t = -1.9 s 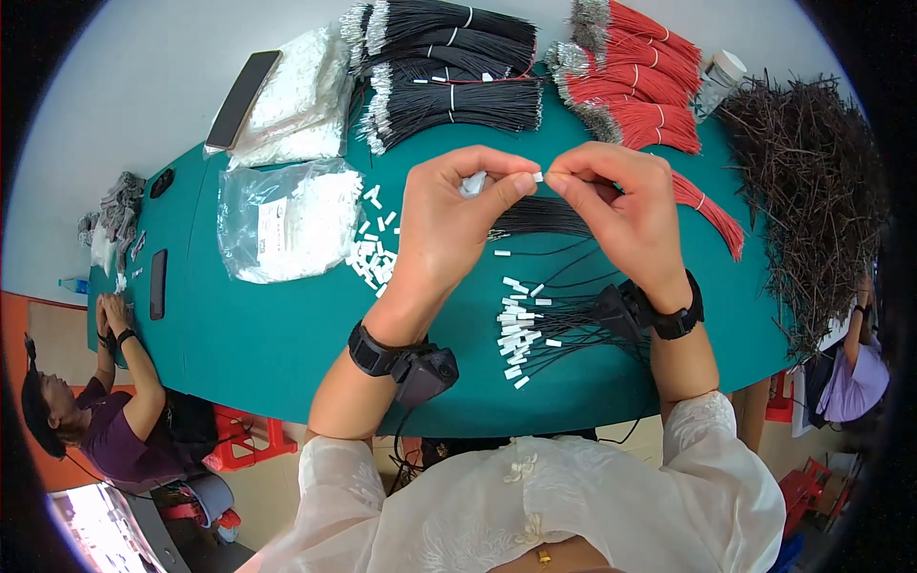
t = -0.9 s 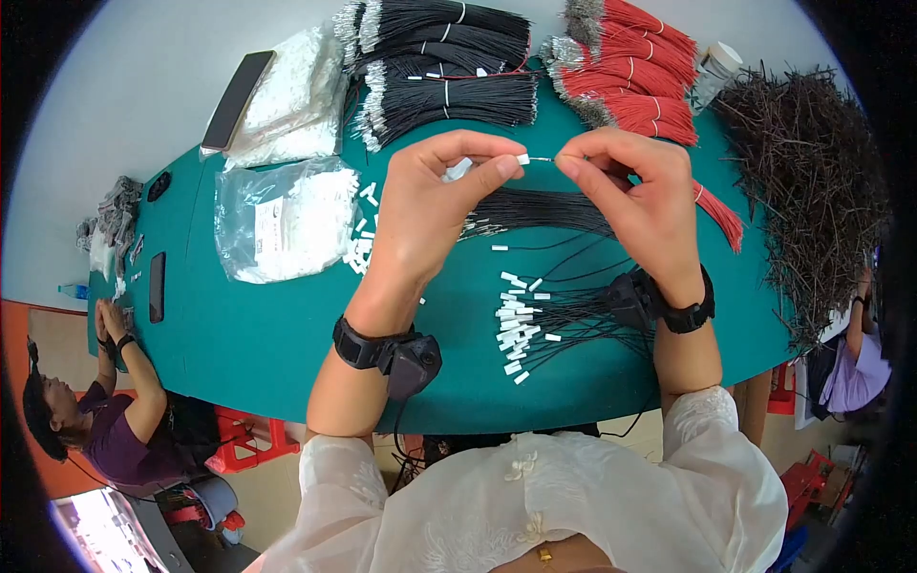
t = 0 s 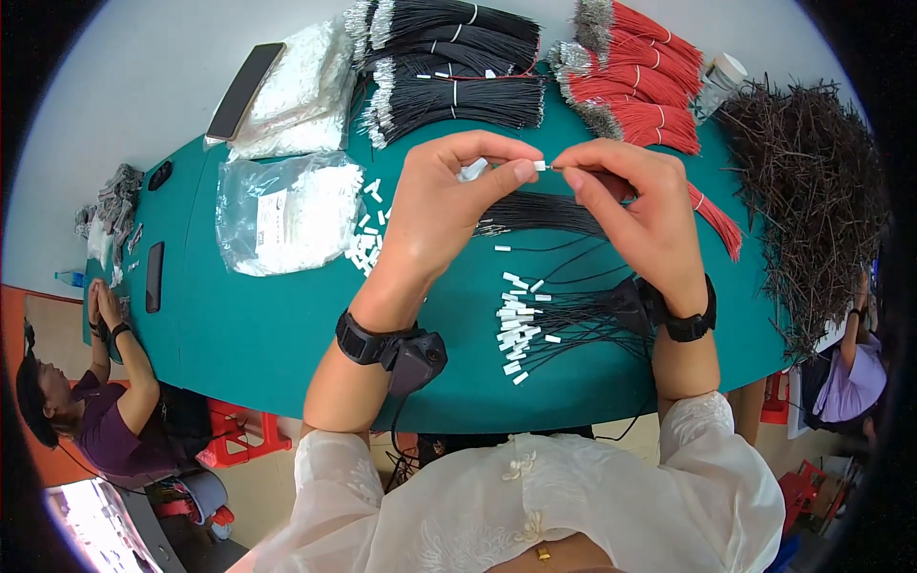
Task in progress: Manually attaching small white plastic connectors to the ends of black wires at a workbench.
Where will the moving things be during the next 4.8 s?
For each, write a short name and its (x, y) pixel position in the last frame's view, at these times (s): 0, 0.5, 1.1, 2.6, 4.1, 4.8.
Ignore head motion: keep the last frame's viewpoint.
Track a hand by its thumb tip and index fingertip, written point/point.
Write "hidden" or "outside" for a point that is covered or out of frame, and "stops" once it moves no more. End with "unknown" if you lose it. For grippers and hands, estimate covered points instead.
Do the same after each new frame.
small bunch of black wires: (613, 183) (614, 189) (606, 203) (546, 162) (620, 155) (628, 159)
handful of white connectors: (473, 169) (475, 173) (459, 166) hidden (491, 176) hidden
white plastic connector: (539, 166) (542, 173) (538, 198) (490, 286) stops
white plastic connector: hidden hidden hidden hidden (493, 139) (516, 139)
left hand: (527, 168)/(533, 158) (532, 175)/(537, 167) (508, 154)/(507, 152) (475, 119)/(508, 126) (497, 139)/(512, 130) (508, 137)/(527, 135)
right hand: (578, 176)/(574, 167) (574, 180)/(577, 172) (569, 208)/(570, 204) (556, 174)/(551, 170) (570, 155)/(575, 150) (577, 157)/(582, 149)

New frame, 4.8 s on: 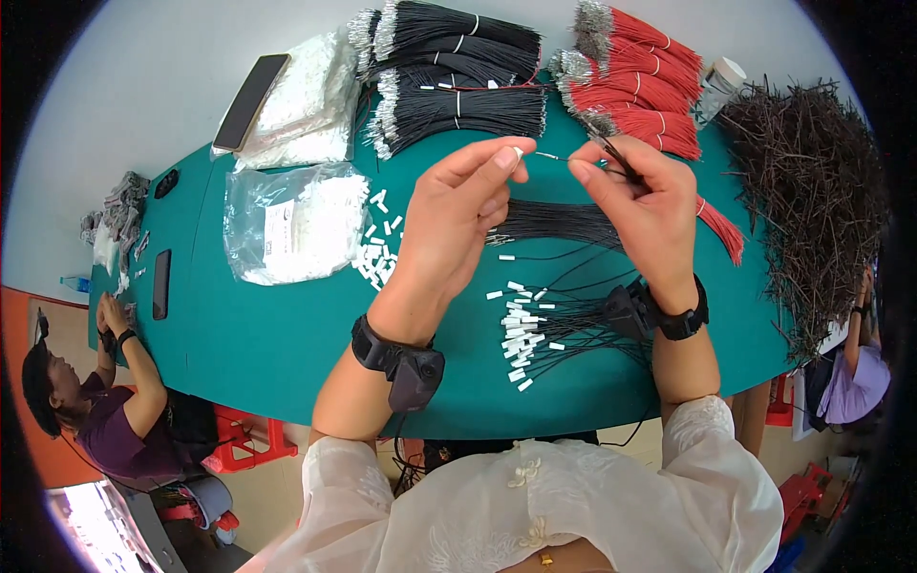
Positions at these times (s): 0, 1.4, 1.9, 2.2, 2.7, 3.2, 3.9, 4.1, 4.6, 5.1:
small bunch of black wires: (628, 169) (633, 173) (628, 174) (637, 176) (634, 176) (617, 184) (594, 178) (605, 174) (616, 181) (625, 174)
handful of white connectors: hidden hidden (466, 176) (468, 179) (470, 181) (477, 187) (469, 198) (478, 204) hidden hidden
white plastic connector: (517, 152) (523, 156) (526, 156) (531, 159) (537, 168) (543, 176) hidden hidden hidden hidden
white plastic connector: hidden hidden hidden hidden hidden hidden hidden hidden (522, 180) (523, 157)
left hand: (510, 150)/(528, 148) (508, 155)/(512, 149) (513, 161)/(512, 141) (517, 164)/(516, 145) (527, 174)/(525, 162) (530, 179)/(528, 167) (484, 147)/(500, 137) (489, 156)/(504, 141) (515, 161)/(535, 156) (518, 158)/(534, 145)
right hand: (578, 169)/(582, 160) (582, 175)/(588, 163) (583, 175)/(590, 161) (584, 176)/(591, 169) (582, 177)/(589, 170) (569, 182)/(574, 172) (585, 183)/(579, 188) (579, 176)/(571, 184) (570, 179)/(571, 178) (578, 174)/(577, 162)

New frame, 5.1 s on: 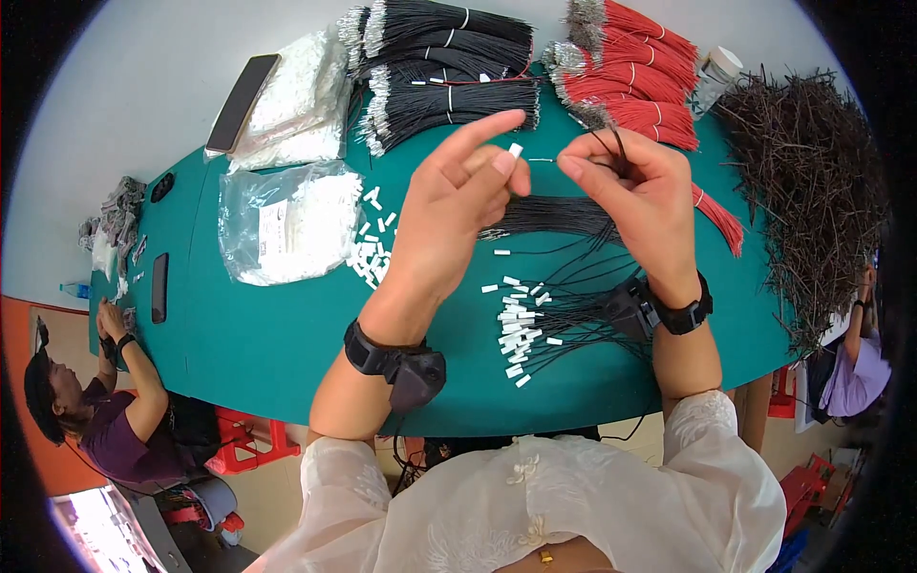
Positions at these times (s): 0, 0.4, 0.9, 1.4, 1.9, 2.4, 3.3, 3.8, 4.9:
small bunch of black wires: (620, 165) (625, 163) (625, 165) (621, 168) (621, 169) (623, 168) (622, 173) (619, 172) (599, 169)
white plastic connector: (514, 150) (513, 149) (507, 154) (498, 155) (519, 154) (523, 153) (536, 167) (541, 173) hidden
left hand: (510, 151)/(526, 138) (496, 148)/(515, 134) (504, 158)/(520, 143) (505, 158)/(508, 154) (504, 154)/(517, 149) (509, 154)/(520, 147) (525, 173)/(527, 166) (533, 178)/(532, 174) (477, 148)/(487, 136)
right hand: (571, 166)/(571, 154) (574, 165)/(574, 152) (573, 166)/(573, 153) (567, 171)/(569, 161) (566, 167)/(573, 165) (575, 160)/(579, 161) (569, 168)/(581, 173) (563, 174)/(569, 172) (567, 169)/(565, 180)

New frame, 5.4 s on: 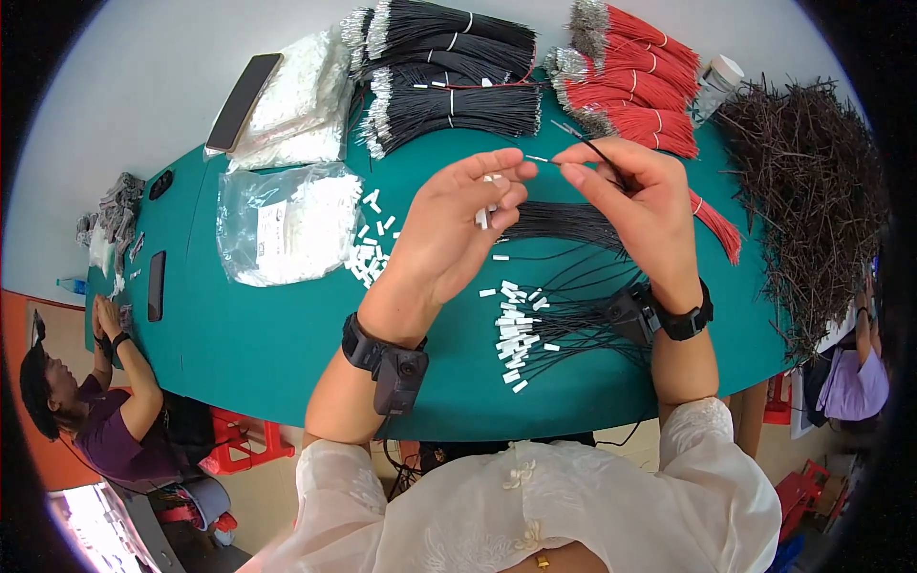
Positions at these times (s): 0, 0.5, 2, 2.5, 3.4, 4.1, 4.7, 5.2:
small bunch of black wires: (619, 175) (618, 172) (622, 173) (618, 175) (597, 184) (597, 189) (586, 162) (575, 183)
handful of white connectors: (486, 212) (478, 205) (468, 180) (469, 181) (472, 185) (494, 209) (459, 201) (462, 196)
white plastic connector: (490, 178) (501, 172) (524, 159) (525, 163) (529, 171) (539, 244) stops
left hand: (502, 161)/(514, 152) (498, 165)/(527, 162) (514, 166)/(520, 150) (514, 167)/(521, 154) (521, 177)/(523, 164) (549, 238)/(544, 226) (470, 142)/(485, 137) (499, 149)/(520, 157)
right hand: (572, 171)/(568, 161) (573, 169)/(576, 168) (580, 160)/(586, 170) (579, 166)/(585, 174) (554, 174)/(559, 180) (578, 188)/(575, 198) (573, 171)/(580, 193) (558, 188)/(575, 208)

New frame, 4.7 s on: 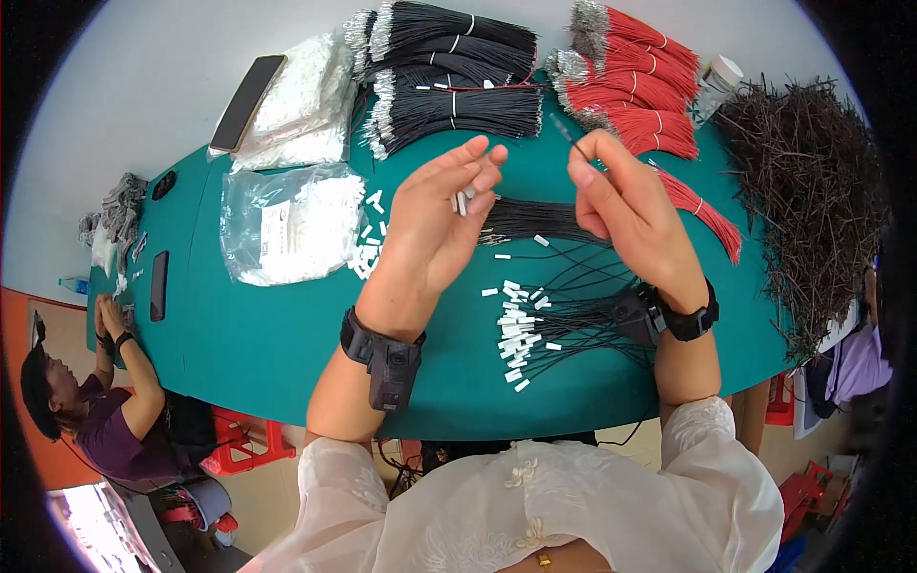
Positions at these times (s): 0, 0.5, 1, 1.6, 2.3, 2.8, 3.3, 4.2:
small bunch of black wires: (587, 160) (576, 181) (608, 173) (628, 171) stops
left hand: (474, 141)/(489, 136) (502, 147)/(523, 155) (514, 156)/(525, 162) (507, 156)/(532, 138) (507, 154)/(520, 136) (500, 155)/(507, 142) (498, 151)/(501, 143) (512, 163)/(514, 144)
right hand: (575, 169)/(581, 191) (560, 186)/(577, 205) (570, 172)/(563, 171) (580, 168)/(576, 156) stops

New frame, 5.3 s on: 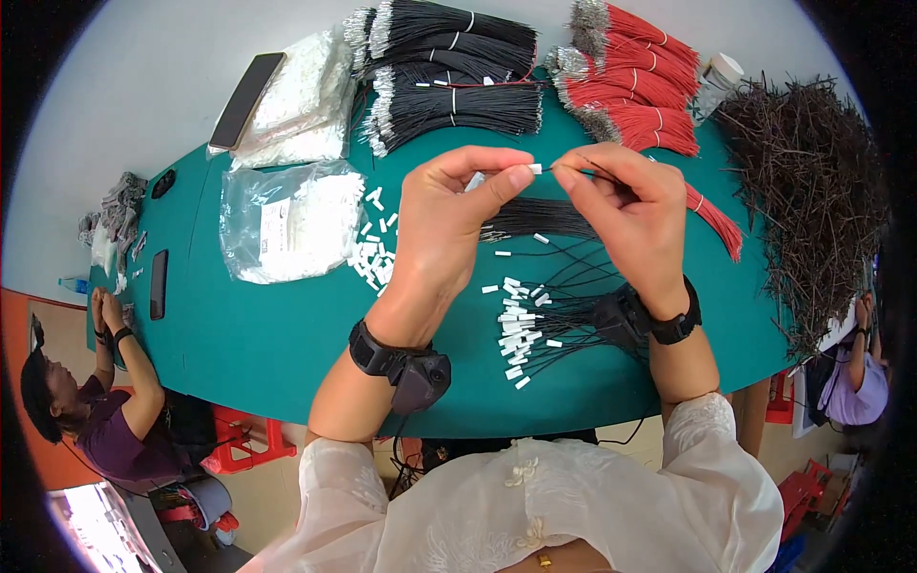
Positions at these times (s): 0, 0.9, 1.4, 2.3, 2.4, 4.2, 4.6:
small bunch of black wires: (613, 180) (624, 178) (571, 161) (623, 171) (623, 171) (629, 178) (626, 181)
handful of white connectors: (476, 180) (499, 208) (463, 199) hidden hidden hidden hidden
white plastic connector: (534, 169) (560, 224) (562, 307) stops
left hand: (524, 173)/(523, 157) (548, 218)/(545, 206) (473, 142)/(484, 136) (513, 156)/(527, 142) (513, 156)/(526, 143) (513, 161)/(514, 141) (517, 167)/(518, 149)
right hand: (566, 175)/(566, 164) (605, 169)/(602, 176) (580, 166)/(575, 173) (582, 164)/(582, 156) (582, 164)/(582, 156) (582, 164)/(588, 173) (578, 167)/(589, 174)

